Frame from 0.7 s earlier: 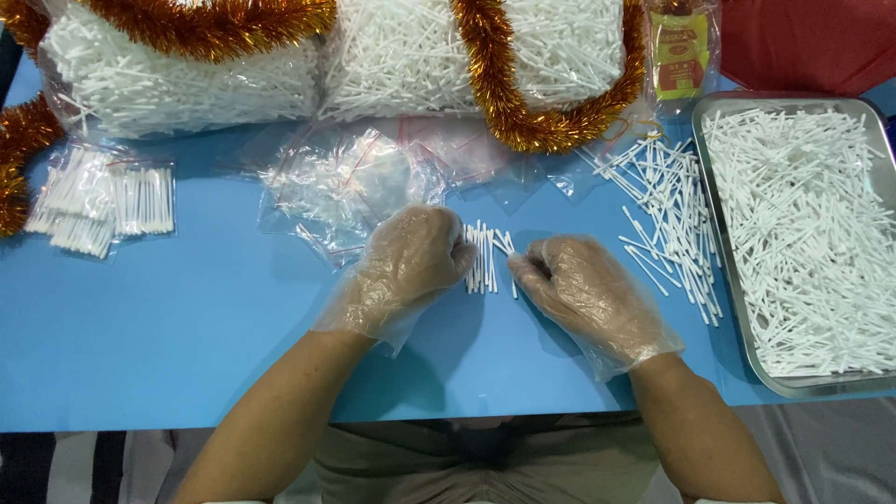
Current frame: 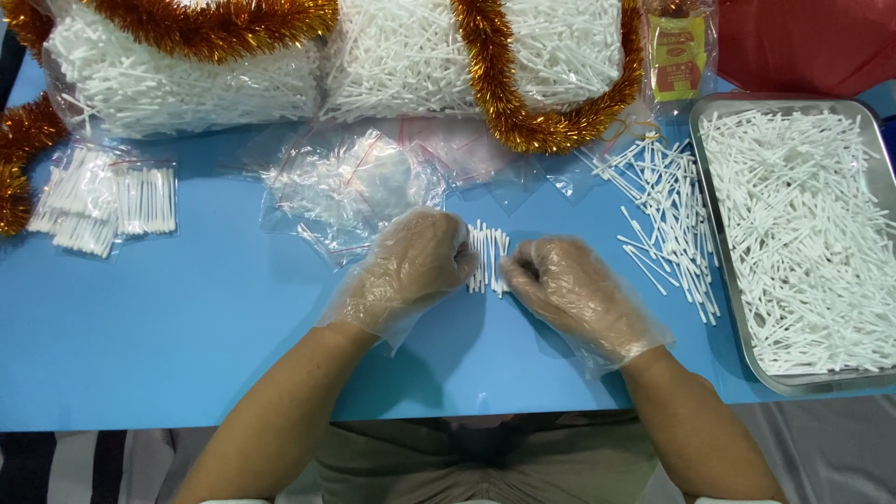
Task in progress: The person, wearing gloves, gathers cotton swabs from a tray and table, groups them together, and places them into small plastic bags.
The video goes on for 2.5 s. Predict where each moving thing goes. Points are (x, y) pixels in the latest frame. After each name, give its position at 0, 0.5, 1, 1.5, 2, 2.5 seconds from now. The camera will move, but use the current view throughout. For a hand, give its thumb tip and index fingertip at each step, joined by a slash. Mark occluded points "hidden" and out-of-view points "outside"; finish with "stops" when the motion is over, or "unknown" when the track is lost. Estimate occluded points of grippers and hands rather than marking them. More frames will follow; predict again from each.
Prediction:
single white cotton swab: (505, 262) (530, 257) (530, 257) hidden hidden hidden
left hand: (460, 254)/(451, 263) (477, 230)/(468, 238) (515, 257)/(512, 251) (534, 285)/(523, 262) (536, 282)/(522, 272) (540, 275)/(536, 259)
right hand: (512, 265)/(521, 286) (546, 241)/(547, 238) (656, 279)/(662, 256) (652, 267)/(664, 271) (653, 264)/(650, 265) (651, 253)/(655, 256)

